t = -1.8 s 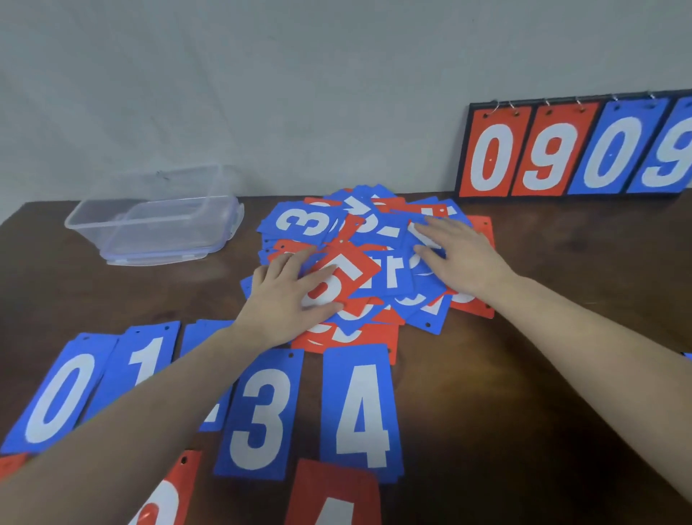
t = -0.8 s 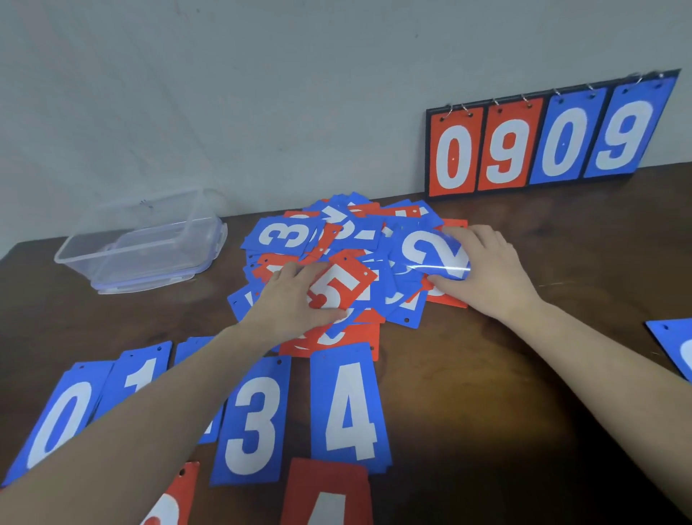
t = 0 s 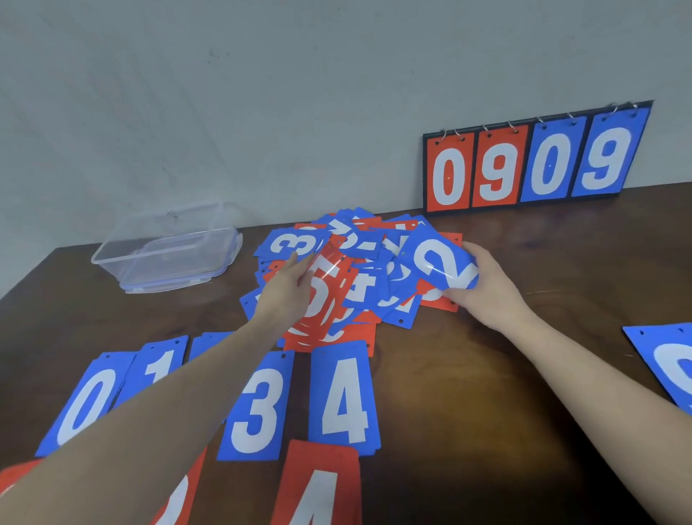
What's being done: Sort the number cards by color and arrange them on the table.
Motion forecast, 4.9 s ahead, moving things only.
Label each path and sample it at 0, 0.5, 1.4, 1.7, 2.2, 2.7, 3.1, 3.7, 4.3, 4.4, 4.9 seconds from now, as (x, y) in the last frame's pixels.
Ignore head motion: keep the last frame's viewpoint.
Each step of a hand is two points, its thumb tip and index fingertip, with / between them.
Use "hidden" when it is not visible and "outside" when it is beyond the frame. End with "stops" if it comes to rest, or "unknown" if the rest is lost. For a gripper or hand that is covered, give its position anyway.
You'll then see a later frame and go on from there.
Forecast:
red number 5 card: (322, 290) (307, 304) (43, 465) (55, 460) (98, 450) (260, 483) outside (485, 524) stops
blue number 2 card: (438, 261) (426, 290) (198, 356) (186, 369) (196, 385) stops
left hand: (309, 268)/(313, 247) (293, 287)/(301, 279) (22, 467)/outside (29, 451)/outside (79, 441)/(49, 404) (229, 447)/(226, 417) (414, 491)/(401, 450) (452, 455)/(443, 426) (339, 321)/(328, 301) (330, 309)/(313, 287) (317, 304)/(299, 267)
right hand: (438, 289)/(462, 248) (452, 284)/(443, 289) (220, 360)/(221, 356) (207, 376)/(208, 302) (215, 368)/(218, 306) (335, 372)/(332, 333) (475, 397)/(470, 356) (575, 419)/(561, 375) (469, 336)/(459, 316) (444, 321)/(438, 302) (385, 264)/(389, 240)

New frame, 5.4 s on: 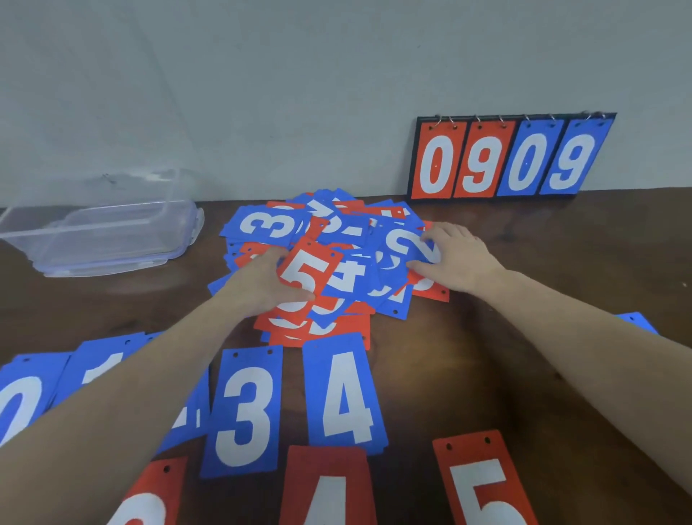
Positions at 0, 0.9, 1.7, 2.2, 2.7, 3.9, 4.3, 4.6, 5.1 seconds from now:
red number 5 card: (303, 276) (322, 282) (278, 437) (70, 496) (18, 485) (494, 488) (486, 492) stops
blue number 2 card: (409, 245) (470, 287) (421, 347) (253, 367) (204, 361) (159, 355) stops
left hand: (309, 295)/(288, 254) (311, 285)/(302, 260) (270, 454)/(235, 394) (42, 516)/outside outside (481, 461)/(494, 422) (464, 419)/(459, 388) (389, 342)/(387, 320) (345, 289)/(327, 252)
right hand: (407, 264)/(421, 243) (475, 304)/(471, 281) (455, 348)/(446, 355) (264, 383)/(255, 326) (175, 361)/(171, 334) (569, 360)/(563, 347) (529, 342)/(524, 331) (486, 309)/(483, 299) (412, 261)/(406, 248)

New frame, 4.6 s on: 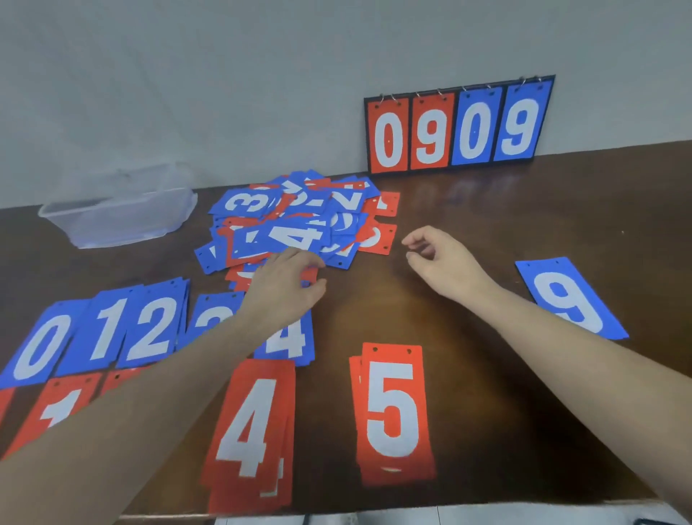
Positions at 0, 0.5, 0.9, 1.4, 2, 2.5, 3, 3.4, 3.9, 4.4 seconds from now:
blue number 2 card: (347, 199) (347, 199) (345, 202) (364, 212) (383, 218) (375, 218) (363, 234) (370, 258) (288, 280) (159, 294)
blue number 4 card: (295, 237) (295, 237) (291, 237) (291, 233) (290, 231) (256, 201) (276, 232) (263, 262) (145, 305) (35, 338)
left hand: (321, 281)/(323, 265) (294, 244)/(288, 220) (290, 247)/(290, 222) (290, 243)/(288, 218) (291, 242)/(286, 213) (265, 211)/(248, 179) (263, 228)/(261, 217) (252, 261)/(242, 243) (127, 336)/(113, 307) outside
right hand: (409, 254)/(404, 245) (356, 221)/(353, 211) (340, 207)/(342, 195) (361, 223)/(375, 202) (398, 209)/(404, 199) (394, 206)/(400, 204) (386, 219)/(391, 219) (395, 260)/(406, 260) (313, 273)/(304, 268) (180, 301)/(193, 265)

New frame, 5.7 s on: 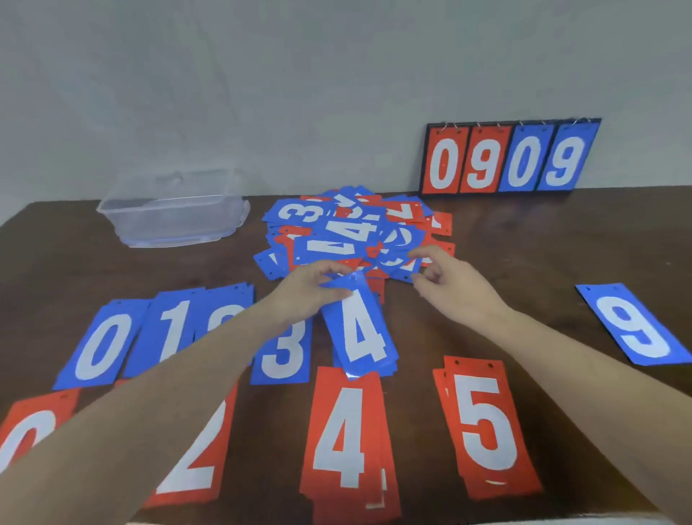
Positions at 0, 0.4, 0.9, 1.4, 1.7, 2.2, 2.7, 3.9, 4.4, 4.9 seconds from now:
blue number 3 card: (299, 212) (299, 212) (299, 212) (302, 214) (298, 224) (296, 222) (300, 219) (282, 278) (262, 322) (277, 343)
blue number 4 card: (350, 231) (350, 231) (350, 231) (375, 224) (390, 223) (399, 222) (404, 227) (411, 257) (390, 289) (388, 312)
left hand: (352, 288)/(352, 272) (348, 282)/(346, 261) (323, 241)/(314, 230) (307, 218)/(300, 211) (311, 230)/(297, 212) (311, 228)/(289, 206) (319, 222)/(295, 206) (274, 296)/(274, 237) (257, 308)/(259, 278) (274, 326)/(275, 282)
right hand: (417, 276)/(409, 258) (429, 263)/(420, 252) (388, 235)/(378, 228) (381, 230)/(376, 225) (388, 229)/(397, 219) (393, 231)/(410, 207) (404, 225)/(413, 208) (414, 246)/(424, 238) (391, 291)/(394, 267) (395, 290)/(391, 295)

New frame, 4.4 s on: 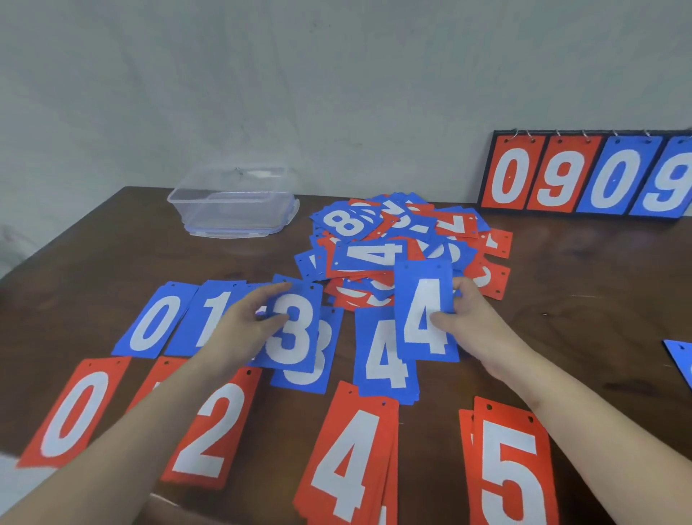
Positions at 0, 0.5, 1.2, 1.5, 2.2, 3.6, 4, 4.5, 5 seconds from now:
blue number 3 card: (290, 325) (301, 348) (302, 349) (311, 343) stops
blue number 4 card: (425, 311) (419, 336) (389, 356) stops
blue number 4 card: (372, 254) (372, 254) (372, 254) (372, 254) (373, 255) (376, 263) (395, 273) (414, 289) (432, 307)
red number 7 card: (450, 224) (450, 224) (450, 224) (450, 224) (467, 238) (508, 290) (510, 303) (527, 320) (559, 316)
left hand: (286, 311)/(291, 282) (301, 330)/(308, 286) (318, 325)/(329, 314) (345, 286)/(349, 268) (371, 260)/(366, 245) (361, 264)/(368, 260) (374, 269)/(384, 263) (395, 283)/(403, 277) (411, 300)/(419, 280)
right hand: (425, 314)/(433, 288) (429, 313)/(425, 318) (419, 303)/(424, 284) (462, 262)/(462, 249) (463, 245)/(465, 236) (514, 305)/(517, 274) (519, 316)/(513, 286) (505, 323)/(559, 290) (545, 334)/(583, 280)

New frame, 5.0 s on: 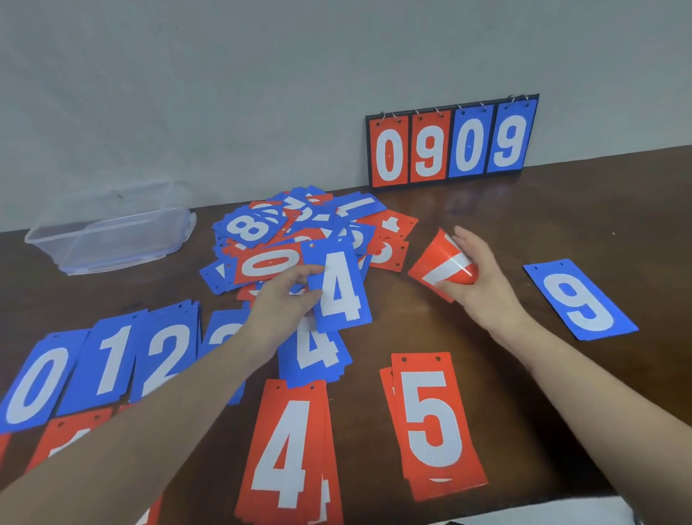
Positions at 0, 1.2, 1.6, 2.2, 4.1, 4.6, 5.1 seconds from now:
red number 5 card: (390, 417) hidden hidden (390, 488) (331, 428) stops
red number 5 card: (432, 417) hidden hidden (381, 423) (371, 422) stops
blue number 4 card: (337, 285) (309, 330) stops
red number 7 card: (446, 266) (517, 377) (522, 385) (527, 400) (539, 408) stops
red number 0 card: (269, 263) (269, 263) (269, 263) (269, 263) (282, 252) (289, 258) (295, 264)
red number 1 card: (390, 224) (390, 224) (390, 224) (390, 224) (389, 222) (420, 223) (420, 227)
right hand: (436, 284)/(454, 231) (528, 388)/(520, 337) (525, 399)/(517, 354) (531, 428)/(511, 383) (393, 231)/(390, 219) (416, 231)/(425, 214) (419, 234)/(426, 211)

